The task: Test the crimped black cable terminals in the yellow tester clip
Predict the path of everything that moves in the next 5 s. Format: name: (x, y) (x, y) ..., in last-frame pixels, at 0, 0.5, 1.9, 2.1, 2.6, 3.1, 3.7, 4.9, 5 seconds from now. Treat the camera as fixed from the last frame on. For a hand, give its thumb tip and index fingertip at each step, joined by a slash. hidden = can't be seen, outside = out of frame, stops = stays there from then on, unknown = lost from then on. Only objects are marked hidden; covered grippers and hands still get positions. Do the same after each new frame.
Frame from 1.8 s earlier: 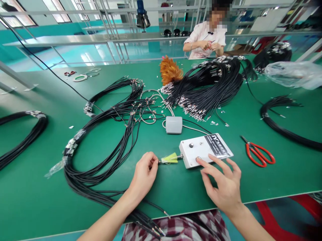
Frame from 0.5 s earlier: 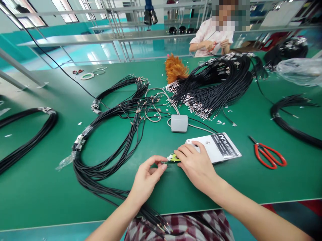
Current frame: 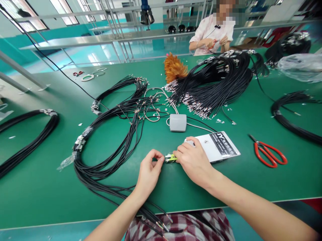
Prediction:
black cable: (155, 161) (157, 159) (125, 140) (122, 136) (141, 160) stops
black cable: (154, 206) (154, 206) (154, 206) (154, 206) (164, 187) (160, 183) stops
left hand: (166, 157)/(162, 161) (165, 156)/(162, 160) (130, 145)/(129, 150) (133, 146)/(132, 142) (162, 188)/(168, 193) (162, 186)/(164, 191) (162, 186)/(163, 192) (163, 183)/(163, 191) (164, 183)/(162, 191)
right hand: (178, 154)/(177, 158) (186, 157)/(183, 152) (195, 187)/(188, 186) (194, 187)/(187, 185) (175, 183)/(174, 186) (170, 181)/(169, 182) (170, 179)/(170, 176) (166, 183)/(169, 182) (165, 183)/(168, 181)

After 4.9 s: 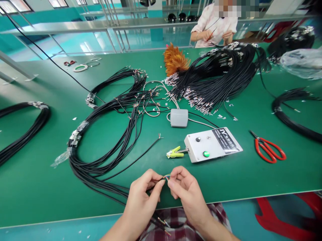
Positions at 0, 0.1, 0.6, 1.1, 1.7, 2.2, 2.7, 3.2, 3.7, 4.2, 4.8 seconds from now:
black cable: (142, 156) (142, 156) (142, 156) (142, 156) (142, 156) (142, 156) (142, 156) (142, 156) (142, 156) (148, 146) hidden
black cable: (162, 179) (162, 179) (161, 177) (161, 178) (165, 174) (155, 159) (156, 154) (157, 153) (154, 155) (146, 151) hidden
left hand: (165, 180)/(164, 188) (166, 180)/(164, 188) (165, 180)/(163, 187) (170, 175)/(169, 179) (166, 172)/(166, 179) (164, 156)/(163, 162) (164, 150)/(163, 156) (163, 150)/(163, 154) (159, 150)/(159, 155) (146, 152)/(144, 150) (146, 172)/(146, 176)
right hand: (168, 180)/(171, 178) (167, 180)/(170, 177) (167, 177)/(166, 177) (164, 176)/(166, 182) (170, 177)/(170, 176) (179, 151)/(178, 152) (179, 148)/(179, 152) (191, 150)/(188, 144) (212, 162)/(209, 166) (204, 179)/(197, 179) (200, 179)/(194, 176)

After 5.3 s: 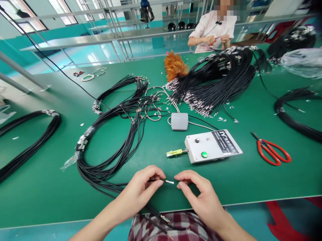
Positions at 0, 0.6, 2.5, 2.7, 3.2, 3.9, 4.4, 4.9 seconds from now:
red-handled scissors: (271, 150) (271, 150) (199, 189) (181, 192) (182, 187) (182, 187) (190, 193) (179, 171)
black cable: (162, 180) (163, 177) (148, 174) (145, 175) (148, 175) (150, 175) (140, 171) (154, 177)
left hand: (161, 179)/(164, 184) (162, 177)/(164, 184) (148, 172)/(156, 177) (147, 172)/(153, 180) (151, 174)/(155, 181) (153, 173)/(156, 182) (144, 170)/(148, 178) (158, 177)/(158, 182)
right hand: (182, 183)/(177, 182) (169, 180)/(170, 178) (197, 207)/(186, 201) (173, 218)/(173, 189) (171, 208)/(173, 200) (166, 205)/(175, 199) (169, 201)/(181, 195) (153, 177)/(167, 170)

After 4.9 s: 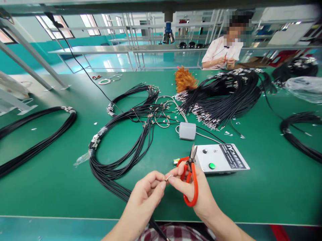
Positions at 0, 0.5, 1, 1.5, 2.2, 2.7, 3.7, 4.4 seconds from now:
red-handled scissors: (190, 177) (183, 179) (197, 184) (191, 181) (185, 196) (190, 195) (195, 201) (198, 199)
black cable: (166, 180) (167, 217) (168, 186) (170, 185) (161, 182) (165, 185) (168, 189) (169, 187)
left hand: (170, 180)/(168, 186) (172, 213)/(165, 226) (176, 185)/(166, 190) (168, 188)/(176, 177) (164, 179)/(166, 174) (169, 185)/(172, 179) (174, 188)/(175, 180) (175, 187)/(174, 180)
right hand: (166, 179)/(178, 175) (161, 181)/(171, 178) (176, 184)/(185, 185) (170, 181)/(181, 184) (171, 197)/(185, 197) (173, 199)/(190, 198) (174, 202)/(192, 205) (176, 203)/(193, 201)

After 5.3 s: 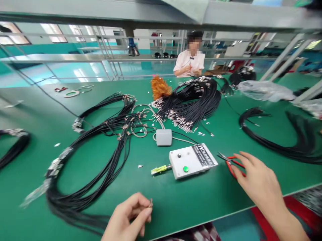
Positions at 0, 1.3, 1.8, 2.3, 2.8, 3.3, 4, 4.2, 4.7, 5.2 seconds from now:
black cable: hidden (151, 207) (149, 205) (145, 204) (148, 199) (153, 204) (144, 176) stops
right hand: (229, 165)/(228, 160) (155, 192)/(155, 202) (157, 200)/(157, 205) (148, 200)/(150, 205) (156, 196)/(155, 204) (155, 198)/(161, 200) (165, 169)/(165, 172) (164, 169)/(165, 172) (163, 172)/(163, 169) (192, 182)/(190, 185)

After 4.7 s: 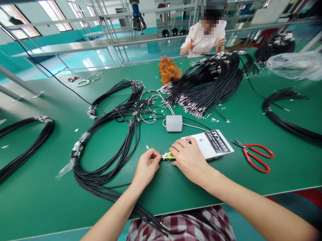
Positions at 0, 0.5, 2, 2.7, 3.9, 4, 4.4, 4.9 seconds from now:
black cable: hidden hidden (171, 188) (178, 185) (177, 186) (177, 184) (174, 186) (167, 179)
left hand: (164, 154)/(159, 159) (162, 157)/(159, 161) (165, 189)/(165, 196) (180, 185)/(182, 193) (185, 182)/(183, 185) (179, 176)/(177, 182) (173, 185)/(177, 191) (165, 177)/(169, 184)
right hand: (174, 156)/(173, 153) (204, 167)/(202, 170) (194, 186)/(185, 187) (188, 174)/(184, 183) (176, 185)/(182, 192) (176, 184)/(181, 191) (178, 186)/(180, 195) (169, 179)/(171, 183)

